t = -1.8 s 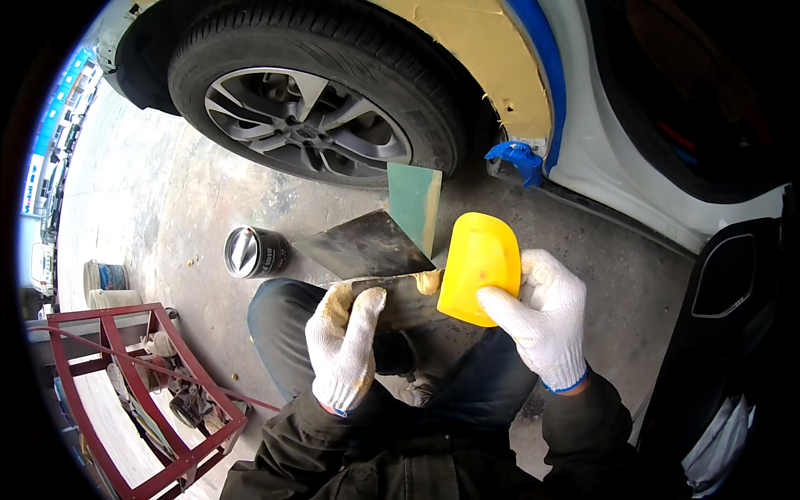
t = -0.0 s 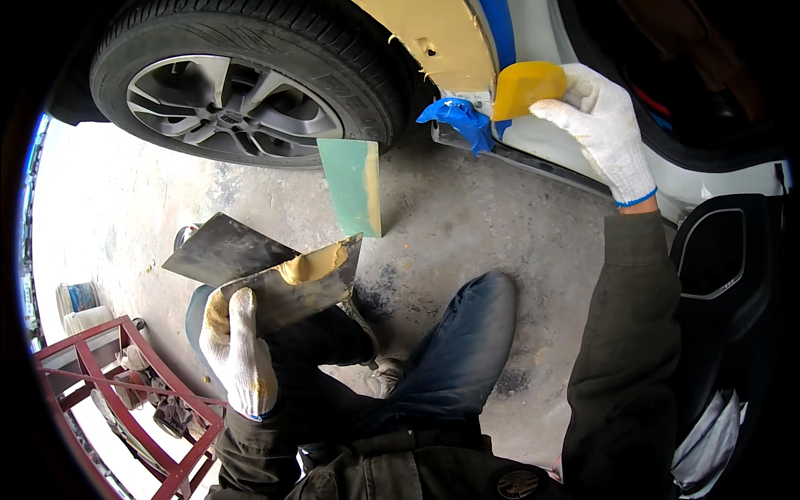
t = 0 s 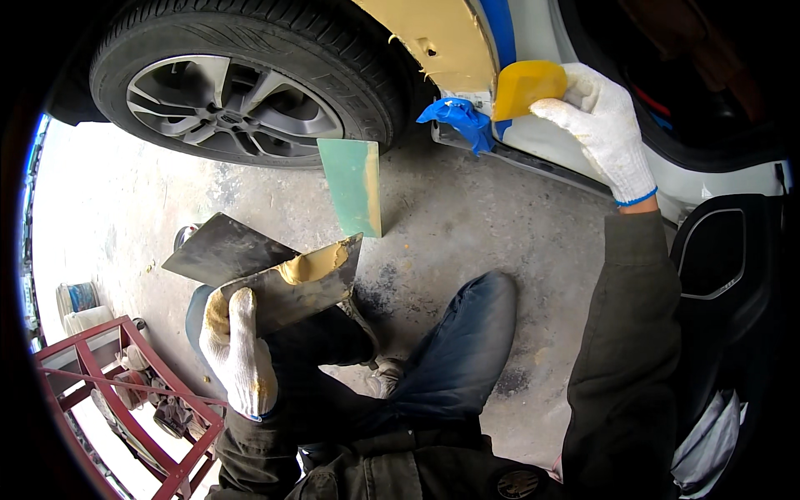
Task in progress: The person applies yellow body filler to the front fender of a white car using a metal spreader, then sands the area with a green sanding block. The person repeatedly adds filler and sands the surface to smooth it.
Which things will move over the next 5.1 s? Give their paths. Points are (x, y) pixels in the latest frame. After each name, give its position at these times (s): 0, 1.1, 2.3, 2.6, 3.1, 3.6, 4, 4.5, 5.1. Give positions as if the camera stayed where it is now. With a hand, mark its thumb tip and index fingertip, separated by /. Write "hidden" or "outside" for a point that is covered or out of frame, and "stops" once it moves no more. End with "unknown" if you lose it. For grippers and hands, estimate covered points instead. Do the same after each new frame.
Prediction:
yellow plastic spreader: (528, 89) (523, 71) (507, 206) (514, 238) (555, 249) (427, 268) (406, 251) (437, 239) (582, 100)
metal putty knives with filler: (288, 285) (283, 285) (265, 265) (294, 263) (315, 270) (306, 288) (303, 297) (312, 278) (265, 276)
left hand: (241, 294)/(246, 283) (235, 296)/(243, 286) (210, 272)/(222, 262) (234, 266)/(246, 265) (256, 273)/(268, 266) (279, 298)/(284, 286) (289, 308)/(291, 296) (280, 293)/(281, 283) (226, 293)/(235, 285)
right hand: (536, 108)/(535, 74) (540, 90)/(534, 56) (520, 239)/(501, 223) (505, 254)/(508, 272) (568, 269)/(594, 229) (418, 308)/(446, 277) (392, 295)/(428, 259) (434, 272)/(457, 240) (593, 128)/(589, 93)

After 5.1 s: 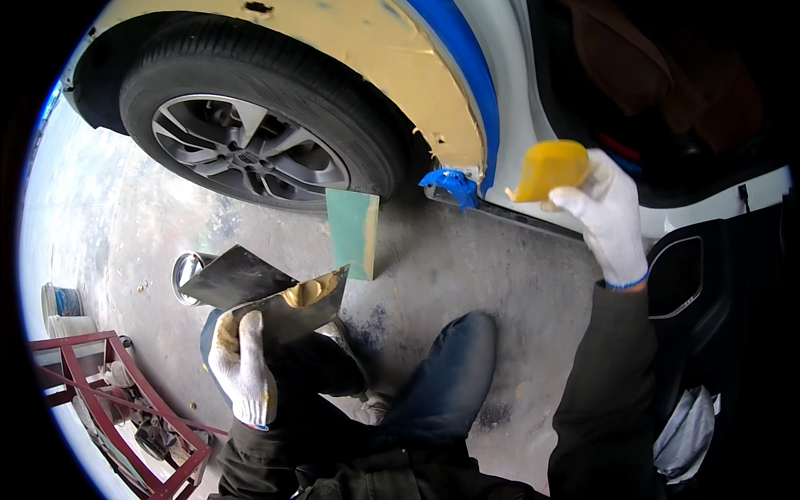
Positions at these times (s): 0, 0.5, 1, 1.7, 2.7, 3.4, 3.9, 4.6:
yellow plastic spreader: (550, 170) (519, 141) (523, 135) (516, 130) (563, 195) (490, 293) (449, 314) (417, 300)
metal putty knives with filler: (285, 305) (290, 309) (293, 308) (293, 309) (291, 307) (305, 292) (340, 327) (299, 340)
left hand: (250, 316)/(256, 311) (253, 317)/(256, 310) (257, 317)/(260, 312) (255, 318)/(259, 311) (249, 314)/(255, 309) (250, 288)/(260, 283) (280, 306)/(288, 301) (244, 321)/(256, 317)
right hand: (557, 192)/(556, 163) (529, 162)/(525, 130) (525, 156)/(524, 123) (523, 152)/(522, 120) (567, 217)/(587, 156) (505, 294)/(495, 281) (457, 319)/(440, 290) (435, 300)/(422, 271)

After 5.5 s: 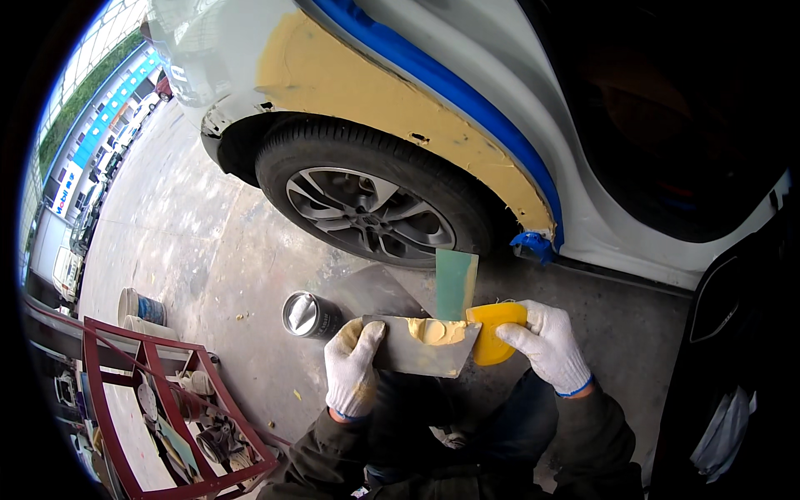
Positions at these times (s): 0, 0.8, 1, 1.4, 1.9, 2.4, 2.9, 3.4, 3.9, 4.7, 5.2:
yellow plastic spreader: (495, 332) (490, 324) (492, 320) (538, 313) (567, 262) (561, 254) (563, 244) (576, 275) (511, 335) (560, 272) (560, 263)
metal putty knives with filler: (419, 343) (419, 334) (414, 327) (370, 323) (368, 323) (369, 327) (369, 328) (374, 327) (439, 328) (375, 321) (375, 324)
left hand: (375, 325)/(382, 323) (382, 323)/(392, 325) (371, 316)/(385, 316) (334, 322)/(351, 320) (347, 322)/(352, 317) (338, 316)/(353, 317) (343, 328)/(351, 323) (352, 322)/(357, 320) (405, 300)/(410, 310) (343, 325)/(348, 313) (340, 329)/(345, 313)
right hand: (501, 328)/(496, 315) (494, 320)/(490, 307) (495, 317)/(491, 305) (544, 313)/(541, 310) (565, 267)/(573, 254) (561, 263)/(567, 247) (561, 255)/(571, 235) (576, 277)/(577, 271) (515, 332)/(505, 320) (566, 261)/(565, 261) (562, 250)/(561, 249)

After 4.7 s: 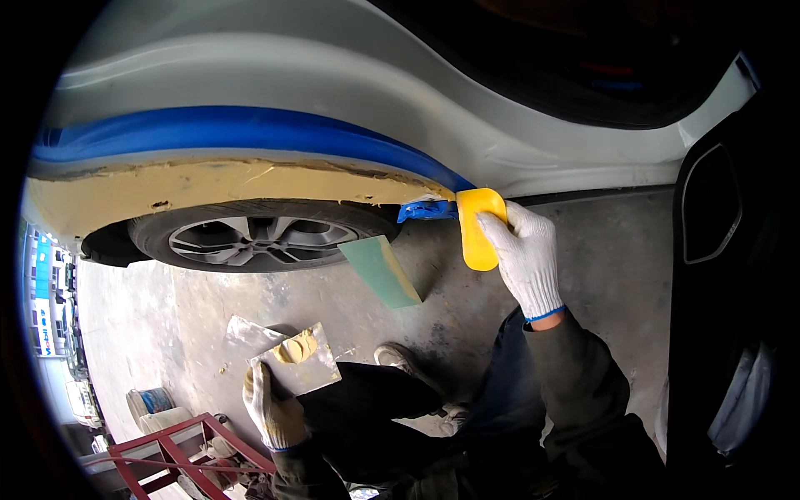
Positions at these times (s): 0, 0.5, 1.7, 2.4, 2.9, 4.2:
yellow plastic spreader: (481, 229) (472, 225) (453, 215) (424, 205) (401, 198) (468, 311)
metal putty knives with filler: (296, 360) (299, 362) (300, 367) (303, 369) (304, 370) (311, 345)
left hand: (268, 377)/(265, 365) (269, 381)/(264, 366) (264, 372)/(278, 363) (262, 369)/(274, 366) (261, 370)/(274, 369) (263, 362)/(278, 356)
right hand: (483, 216)/(486, 211) (465, 209)/(469, 202) (443, 197)/(447, 186) (403, 176)/(414, 165) (368, 159)/(392, 153) (475, 310)/(476, 288)

